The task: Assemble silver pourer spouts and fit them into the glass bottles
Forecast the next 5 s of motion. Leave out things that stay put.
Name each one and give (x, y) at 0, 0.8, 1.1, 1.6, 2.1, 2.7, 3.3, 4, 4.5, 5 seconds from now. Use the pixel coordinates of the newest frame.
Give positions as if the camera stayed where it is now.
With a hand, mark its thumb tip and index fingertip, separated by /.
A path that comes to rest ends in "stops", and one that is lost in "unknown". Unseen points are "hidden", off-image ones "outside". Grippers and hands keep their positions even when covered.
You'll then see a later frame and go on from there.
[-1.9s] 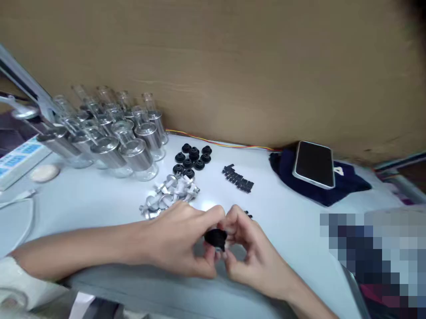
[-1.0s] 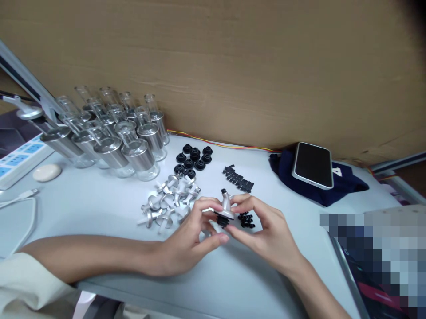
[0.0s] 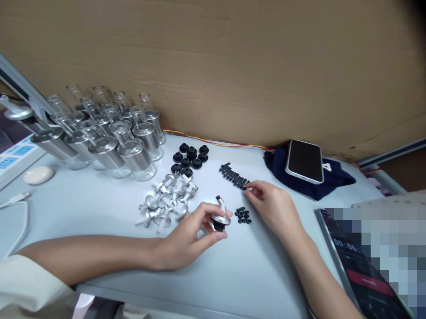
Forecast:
silver pourer spout with black stopper: (221, 218) (220, 219) (220, 218) (222, 224) (223, 225) (216, 213) (216, 215) (228, 222) (235, 203) (235, 202)
black spout lever: (246, 185) (236, 196) (238, 196) (230, 203) (229, 204) (222, 194) (223, 199) (235, 204) (251, 192) (254, 191)
left hand: (223, 234)/(222, 219) (226, 236)/(216, 209) (223, 232)/(219, 214) (227, 241)/(224, 202) (227, 245)/(230, 199) (220, 229)/(219, 188) (221, 233)/(218, 192) (241, 265)/(230, 219) (135, 142)/(134, 123) (120, 139)/(136, 136)
right hand: (249, 192)/(245, 192) (234, 195)/(236, 193) (236, 197)/(232, 193) (230, 201)/(220, 199) (228, 205)/(231, 211) (222, 222)/(218, 193) (224, 224)/(222, 210) (229, 209)/(226, 215) (245, 192)/(236, 196) (240, 190)/(229, 195)

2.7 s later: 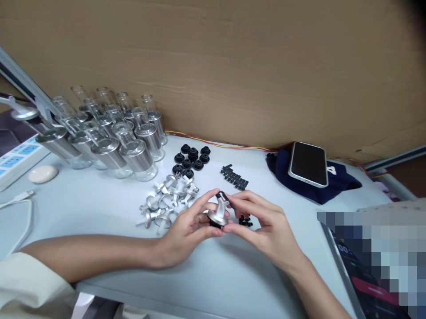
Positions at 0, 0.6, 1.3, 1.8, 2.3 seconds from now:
silver pourer spout with black stopper: (217, 215) (217, 217) (229, 225) (236, 206) (236, 204)
black spout lever: (223, 197) (224, 202) (235, 207) (252, 195) (254, 194)
left hand: (221, 232)/(220, 190) (222, 236)/(219, 194) (242, 269)/(231, 221) (137, 143)/(136, 124) (122, 140)/(138, 137)
right hand: (223, 225)/(219, 195) (225, 226)/(223, 213) (230, 211)/(227, 218) (246, 195)/(238, 199) (242, 192)/(230, 197)

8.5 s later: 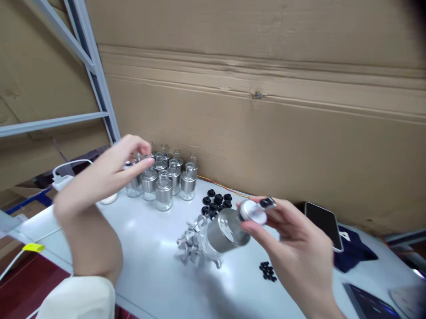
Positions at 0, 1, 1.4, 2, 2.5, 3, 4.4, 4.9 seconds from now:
silver pourer spout with black stopper: (252, 213) (182, 183) (174, 176) (146, 169) stops
black spout lever: (267, 203) (185, 176) (177, 170) hidden hidden hidden (144, 159) (144, 159)
glass bottle with steel sleeve: (225, 231) (181, 204) (173, 195) (149, 180) (145, 185) stops
glass bottle with steel sleeve: (164, 192) (161, 196) (154, 204) (169, 217) (179, 202) (182, 199) (186, 197) (186, 197)
right hand: (242, 217)/(251, 207) (177, 189)/(181, 183) (168, 183)/(173, 177) (140, 176)/(145, 167) (186, 152)/(184, 154) (231, 203)/(225, 201) (255, 256)/(257, 258) (251, 251)/(253, 255)

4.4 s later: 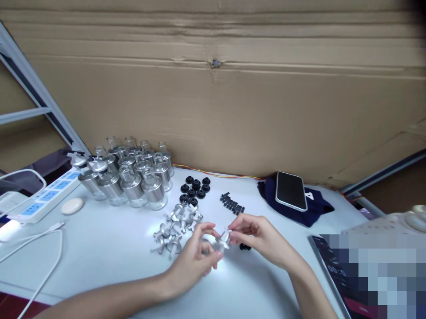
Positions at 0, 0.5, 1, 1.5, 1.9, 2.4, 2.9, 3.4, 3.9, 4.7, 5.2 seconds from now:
small black spout cap: hidden hidden hidden (248, 237) (246, 226) (227, 222) (226, 225) (226, 228) (227, 228) (230, 233) (221, 226)
left hand: (222, 251)/(213, 230) (221, 257)/(215, 239) (219, 256)/(210, 242) (219, 259)/(212, 245) (219, 260)/(213, 245) (218, 255)/(213, 242) (216, 254)/(214, 240) (215, 256)/(215, 242) (216, 253)/(214, 241) (217, 261)/(217, 246) (218, 255)/(207, 245)
right hand: (227, 234)/(231, 234) (223, 230)/(226, 233) (256, 238)/(250, 241) (250, 237)/(249, 244) (244, 228)/(247, 231) (227, 223)/(228, 223) (225, 228)/(225, 226) (224, 230)/(226, 230) (228, 225)/(213, 219) (228, 230)/(218, 236) (221, 223)/(211, 231)

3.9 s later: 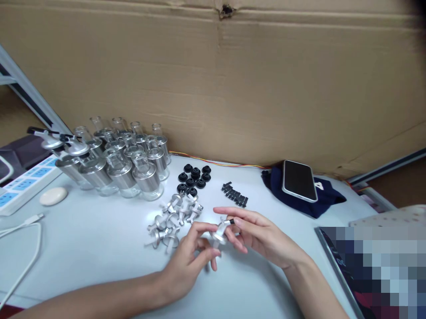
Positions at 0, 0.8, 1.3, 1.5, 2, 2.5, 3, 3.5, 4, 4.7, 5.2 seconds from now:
silver pourer spout: (219, 236) (222, 241) (217, 236) (214, 233) (215, 231) (223, 227) (230, 217) (231, 214) (240, 215) (227, 219) (224, 222)
small black spout cap: (232, 222) (234, 226) (224, 218) (221, 214) (222, 214) (234, 212) (241, 206) (243, 204) hidden hidden hidden
black ribbed rubber stopper: (192, 191) (192, 191) (192, 191) (192, 191) (192, 191) (192, 191) (192, 191) (195, 187) (221, 216) (216, 217) (216, 220)
left hand: (217, 248)/(215, 234) (219, 256)/(218, 239) (220, 251)/(208, 238) (216, 245)/(204, 234) (217, 244)/(208, 232) (199, 207)/(199, 199) (183, 188)/(190, 193) (189, 183)/(190, 188) (215, 210)/(208, 216) (212, 212)/(204, 218) (212, 214)/(200, 218)
right hand: (233, 218)/(215, 211) (233, 224)/(221, 230) (225, 216)/(212, 224) (223, 213)/(220, 222) (216, 227)/(223, 235) (223, 218)/(226, 229) (231, 208)/(233, 220) (232, 206)/(233, 216) (244, 211)/(245, 215) (231, 225)/(235, 226) (227, 227)/(231, 231)

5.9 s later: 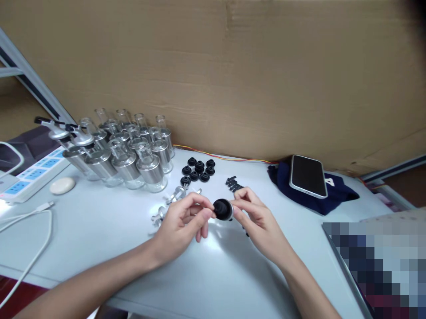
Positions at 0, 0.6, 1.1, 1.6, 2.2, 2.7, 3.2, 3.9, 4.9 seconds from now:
silver pourer spout: (229, 211) (225, 207) (224, 210) (223, 217) (222, 222) (221, 210) (221, 209) (218, 211) (218, 240)
small black spout cap: hidden hidden hidden hidden hidden hidden (216, 193) (211, 198) (223, 249)
black ribbed rubber stopper: (222, 209) (221, 211) (221, 218) (222, 226) (222, 231) (221, 218) (222, 218) (220, 221) hidden
left hand: (213, 209)/(208, 212) (220, 216)/(213, 211) (224, 219)/(216, 216) (228, 231)/(211, 223) (227, 233)/(211, 226) (217, 225)/(219, 213) (216, 221)/(224, 210) (219, 225)/(220, 213) (214, 238)/(230, 233)
right hand: (229, 205)/(221, 213) (222, 215)/(216, 206) (226, 221)/(221, 212) (220, 234)/(221, 223) (223, 240)/(225, 230) (223, 226)/(229, 217) (218, 223)/(231, 217) (231, 214)/(228, 210) (256, 203)/(253, 205)

